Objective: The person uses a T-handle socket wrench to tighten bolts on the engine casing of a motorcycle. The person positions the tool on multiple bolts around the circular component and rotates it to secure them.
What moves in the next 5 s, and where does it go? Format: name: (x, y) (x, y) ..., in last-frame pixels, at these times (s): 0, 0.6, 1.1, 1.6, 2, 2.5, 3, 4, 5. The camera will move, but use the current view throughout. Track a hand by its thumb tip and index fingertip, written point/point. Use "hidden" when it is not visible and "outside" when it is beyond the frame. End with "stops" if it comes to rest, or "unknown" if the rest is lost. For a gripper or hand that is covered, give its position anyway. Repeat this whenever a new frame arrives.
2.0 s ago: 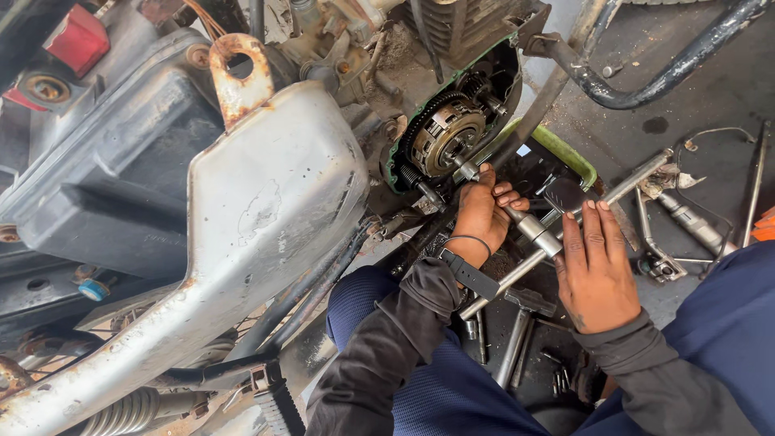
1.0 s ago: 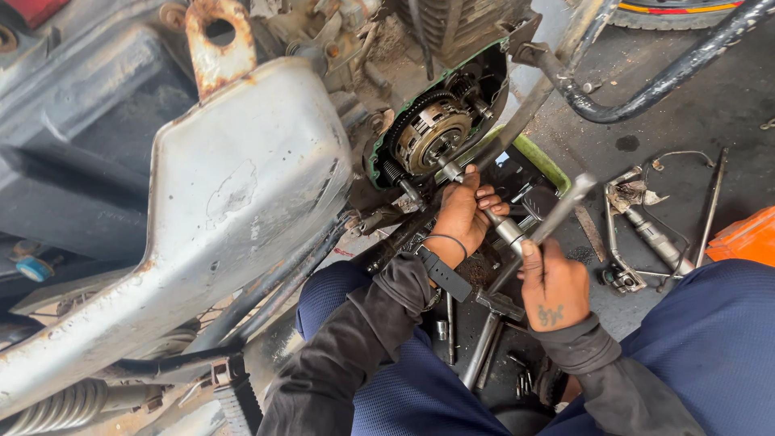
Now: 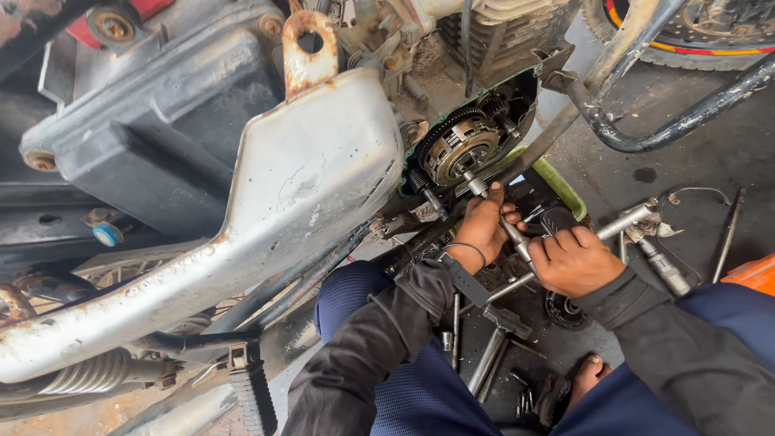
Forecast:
left hand: (499, 180)/(502, 195) (469, 284)/(479, 306) (463, 297)/(475, 318) (447, 293)/(450, 313) (419, 286)/(435, 305) (407, 293)/(424, 326) (444, 289)/(456, 325) (469, 299)/(473, 329) (509, 267)/(495, 312)
right hand: (543, 260)/(542, 244) (543, 275)/(543, 250) (536, 266)/(542, 250) (513, 261)/(538, 255) (514, 263)/(533, 252) (518, 270)/(530, 252) (517, 276)/(521, 249) (504, 262)/(515, 221) (510, 264)/(511, 221)

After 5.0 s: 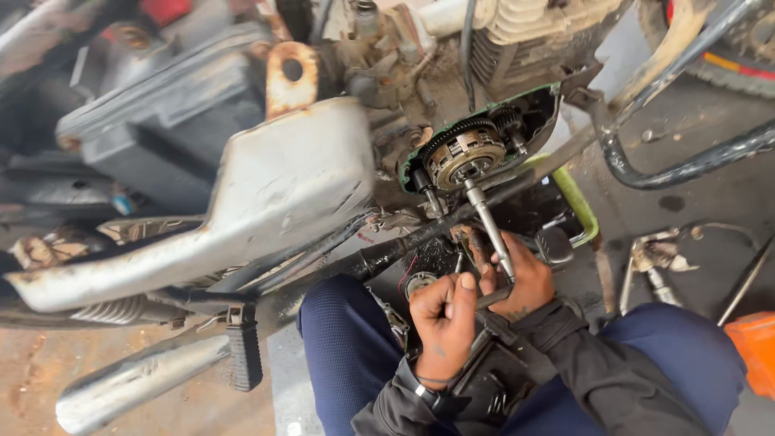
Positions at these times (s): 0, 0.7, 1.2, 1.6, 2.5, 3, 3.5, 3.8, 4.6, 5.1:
steel T-handle socket wrench: (506, 269) (498, 286) (489, 267) (495, 265) (507, 262) (500, 267) (492, 271) (489, 270) (505, 260) (499, 265)
left hand: (468, 275)/(448, 312) (463, 234)/(477, 248) (473, 228)/(486, 232) (473, 210)/(486, 219) (474, 208)/(482, 216) (476, 206)/(488, 221) (479, 196)/(484, 219) (479, 193)/(483, 212) (477, 184)/(488, 207) (485, 185)/(491, 205)
right hand: (486, 269)/(494, 228) (494, 284)/(506, 265) (483, 268)/(494, 248) (487, 269)/(496, 242) (527, 252)/(499, 271) (513, 276)/(500, 278) (515, 303)/(546, 286) (483, 288)/(507, 262) (535, 269)/(499, 277) (492, 284)/(512, 270)

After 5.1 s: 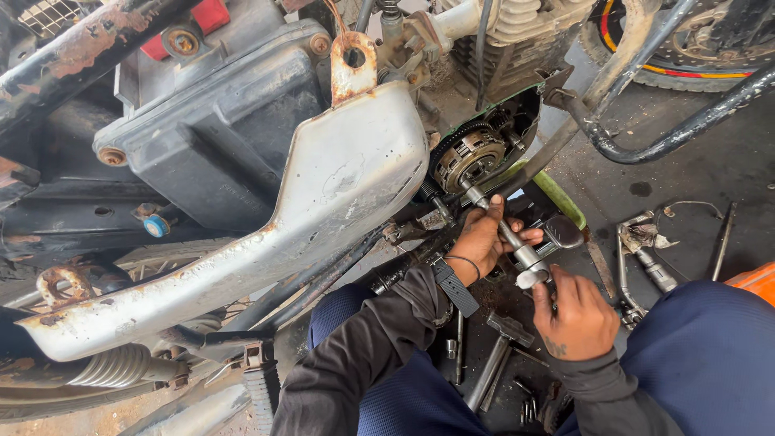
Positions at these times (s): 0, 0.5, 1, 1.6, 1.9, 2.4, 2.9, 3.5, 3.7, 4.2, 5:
steel T-handle socket wrench: (532, 264) (549, 257) (534, 254) (533, 259) (537, 268) (529, 265) (546, 252) (540, 265) (535, 263) (524, 267) (522, 264)
left hand: (497, 193)/(504, 212) (505, 200)/(510, 209) (501, 199)/(505, 211) (504, 201)/(508, 217) (502, 202)/(507, 216) (504, 200)/(511, 220) (498, 208)/(498, 230) (525, 308)/(531, 309) (525, 305)/(519, 306) (506, 295)/(495, 309) (506, 309)/(484, 325)
right hand: (536, 281)/(553, 262) (540, 278)/(527, 282) (550, 275)/(537, 245) (548, 259)/(529, 262) (562, 261)/(529, 269) (535, 275)/(522, 237) (527, 245)/(525, 254) (543, 235)/(520, 252) (533, 241)/(539, 225) (561, 290)/(552, 256) (515, 257)/(534, 247)

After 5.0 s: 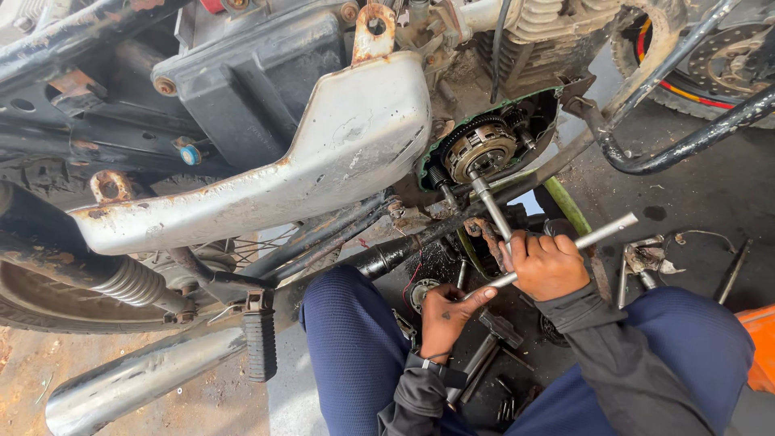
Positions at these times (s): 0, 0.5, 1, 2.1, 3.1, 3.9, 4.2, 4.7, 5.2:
steel T-handle socket wrench: (512, 254) (514, 256) (511, 251) (522, 258) (530, 271) (530, 264) (524, 260) (531, 256) (530, 247)
left hand: (491, 294)/(470, 308) (459, 279)/(452, 303) (418, 270)/(438, 284) (412, 275)/(405, 301) (398, 267)/(411, 281) (513, 242)/(529, 228) (510, 237)/(525, 225) (513, 243)/(528, 218) (529, 219)/(510, 215)
right hand: (505, 245)/(525, 238) (504, 242)/(526, 250) (509, 246)/(515, 221) (508, 241)/(530, 251) (524, 268)/(538, 263) (514, 256)/(531, 241) (511, 254)/(529, 240) (537, 235)/(519, 243) (574, 264)/(611, 240)

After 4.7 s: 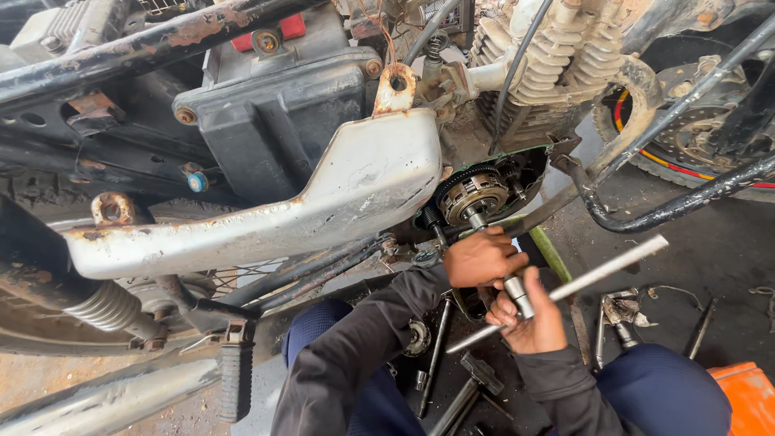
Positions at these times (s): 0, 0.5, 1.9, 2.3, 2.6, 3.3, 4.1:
left hand: (502, 284)/(517, 261) (519, 263)/(501, 257) (519, 269)/(514, 261) (523, 266)/(515, 260) (522, 266)/(512, 261) (521, 269)/(510, 268) (507, 270)/(516, 263)
right hand: (526, 278)/(508, 285) (562, 309)/(597, 288) (571, 294)/(562, 306) (454, 366)/(432, 350) (559, 328)/(551, 309) (498, 331)/(490, 336) (489, 348)/(501, 311)

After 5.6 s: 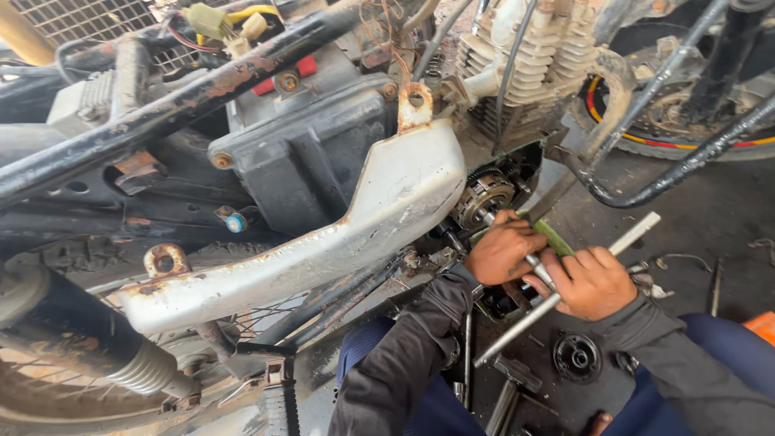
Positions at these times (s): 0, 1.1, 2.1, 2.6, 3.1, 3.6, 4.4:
steel T-handle socket wrench: (547, 281) (561, 286) (576, 282) (562, 277) (566, 286) (604, 308) (576, 281)
left hand: (531, 264)/(541, 248) (566, 345)/(548, 289) (573, 302)/(577, 290) (598, 298)/(615, 271) (583, 302)/(608, 273) (586, 311)/(589, 265) (560, 275)/(572, 255)
right hand: (531, 278)/(540, 253) (549, 282)/(561, 260) (547, 296)/(560, 261) (547, 293)/(554, 275) (547, 291)/(549, 279) (585, 306)/(596, 284) (558, 280)/(570, 272)

